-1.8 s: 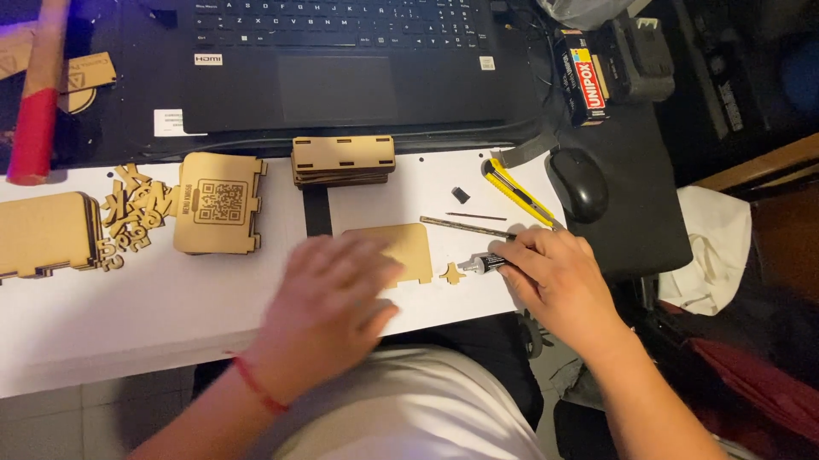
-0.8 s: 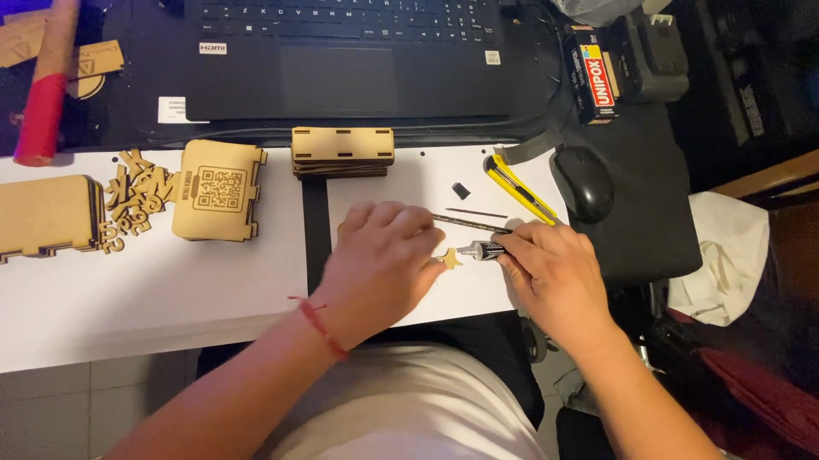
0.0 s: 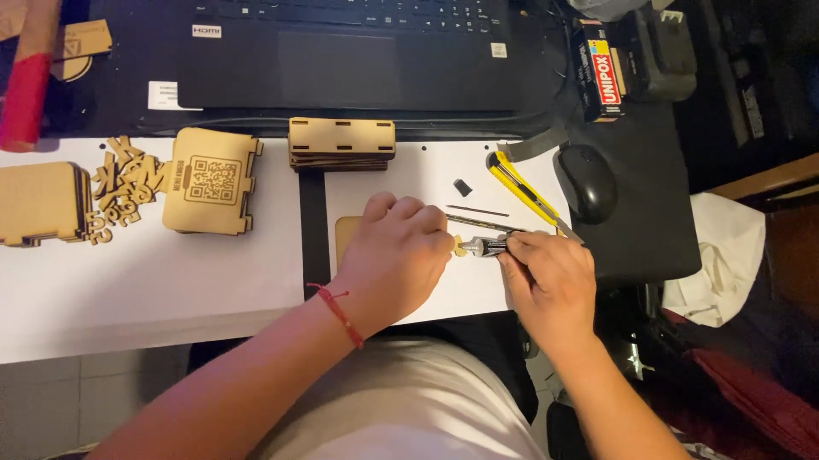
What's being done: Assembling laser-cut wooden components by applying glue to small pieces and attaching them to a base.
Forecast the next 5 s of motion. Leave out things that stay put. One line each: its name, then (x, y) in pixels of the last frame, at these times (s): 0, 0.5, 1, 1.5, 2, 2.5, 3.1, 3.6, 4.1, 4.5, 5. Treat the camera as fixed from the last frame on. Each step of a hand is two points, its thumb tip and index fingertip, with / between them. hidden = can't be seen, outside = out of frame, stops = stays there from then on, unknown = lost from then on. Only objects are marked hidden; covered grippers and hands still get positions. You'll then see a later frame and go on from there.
left hand: (441, 249)/(438, 252) (442, 243)/(439, 246) (442, 242)/(436, 248) (441, 243)/(439, 246) (416, 246)/(411, 253) (365, 250)/(372, 248) (362, 252)/(370, 243) (352, 259)/(360, 231) (349, 262)/(357, 232) (350, 262)/(359, 230) (345, 256)/(356, 228)
right hand: (506, 255)/(509, 245) (503, 253)/(512, 249) (502, 253)/(513, 251) (496, 257)/(499, 235) (489, 256)/(491, 237) stops

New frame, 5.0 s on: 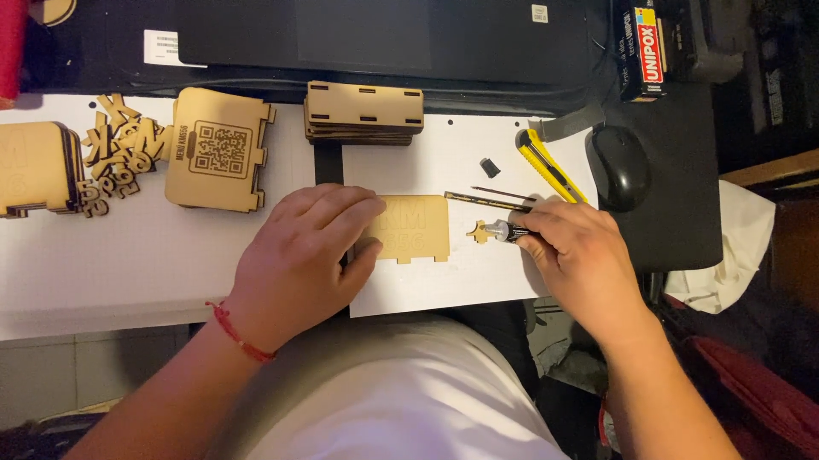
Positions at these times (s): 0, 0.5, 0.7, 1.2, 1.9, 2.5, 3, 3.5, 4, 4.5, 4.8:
left hand: (366, 239)/(380, 209) (369, 240)/(380, 210) (369, 239)/(380, 208) (371, 238)/(382, 207) (370, 238)/(382, 208) (371, 238)/(380, 209) (370, 237)/(381, 209) (369, 239)/(382, 211) (371, 240)/(381, 212) (372, 243)/(383, 211) (372, 251)/(384, 234)
right hand: (519, 240)/(514, 218) (522, 240)/(515, 217) (524, 240)/(517, 216) (533, 247)/(530, 217) (536, 250)/(527, 216) (541, 255)/(528, 216) (539, 252)/(528, 216) (540, 258)/(527, 217) (541, 255)/(527, 217) (538, 253)/(528, 217) (528, 263)/(530, 226)

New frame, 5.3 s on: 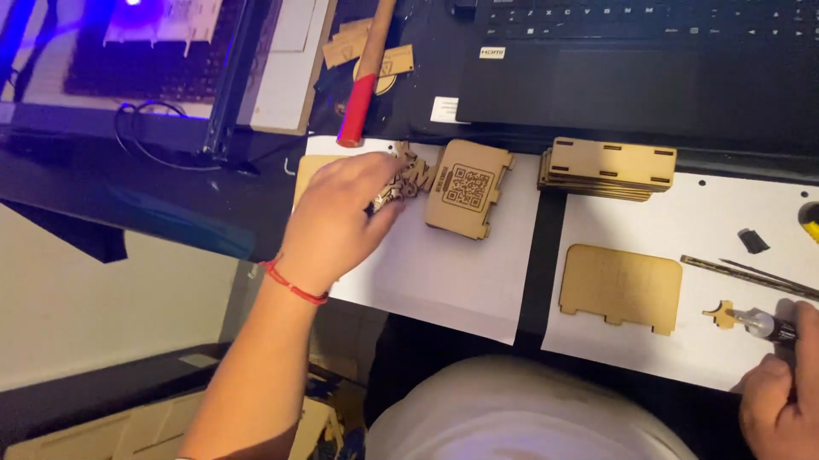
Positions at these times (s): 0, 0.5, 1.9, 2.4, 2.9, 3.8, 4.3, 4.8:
wooden letter M: hidden (411, 181) (648, 232) stops
small wooden number 6: hidden hidden (632, 234) (619, 231) (611, 228) (598, 222) stops
wooden letter K: hidden hidden hidden hidden hidden (379, 180) (396, 157) (612, 227)
left hand: (396, 205)/(403, 166) (410, 198)/(420, 170) (523, 214)/(531, 208) (624, 240)/(614, 220) (632, 231)/(627, 229) (380, 188)/(386, 170) (397, 168)/(394, 172) (602, 246)/(608, 244)

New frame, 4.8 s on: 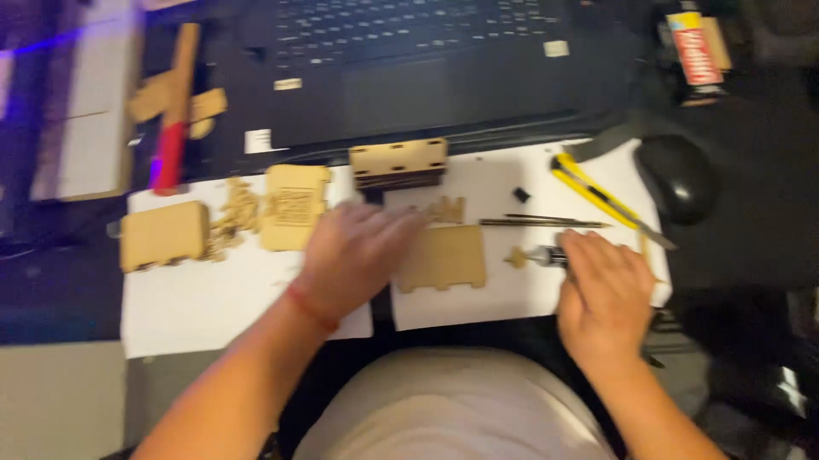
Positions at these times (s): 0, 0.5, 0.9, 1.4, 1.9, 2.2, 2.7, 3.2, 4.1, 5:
small wooden digit: hidden hidden hidden hidden (229, 232) (228, 227) (395, 221) stops
left hand: (407, 232)/(412, 229) (175, 252)/(183, 246) (169, 247)/(174, 238) (218, 256)/(210, 218) (224, 241)/(217, 247) (216, 242)/(226, 229) (392, 224)/(391, 233) (375, 197)/(369, 227) (375, 268)/(382, 264) (384, 272)/(392, 269)

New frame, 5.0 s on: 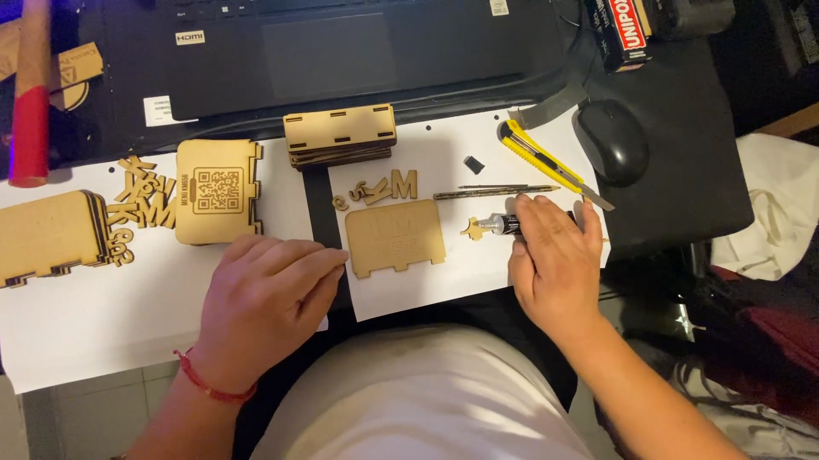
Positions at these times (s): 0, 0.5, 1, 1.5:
left hand: (335, 264)/(343, 260) (326, 261)/(331, 256) (312, 247)/(314, 242) (380, 191)/(369, 197)
right hand: (525, 242)/(517, 206) (523, 244)/(517, 206) (521, 245)/(522, 206) (529, 214)/(513, 194)

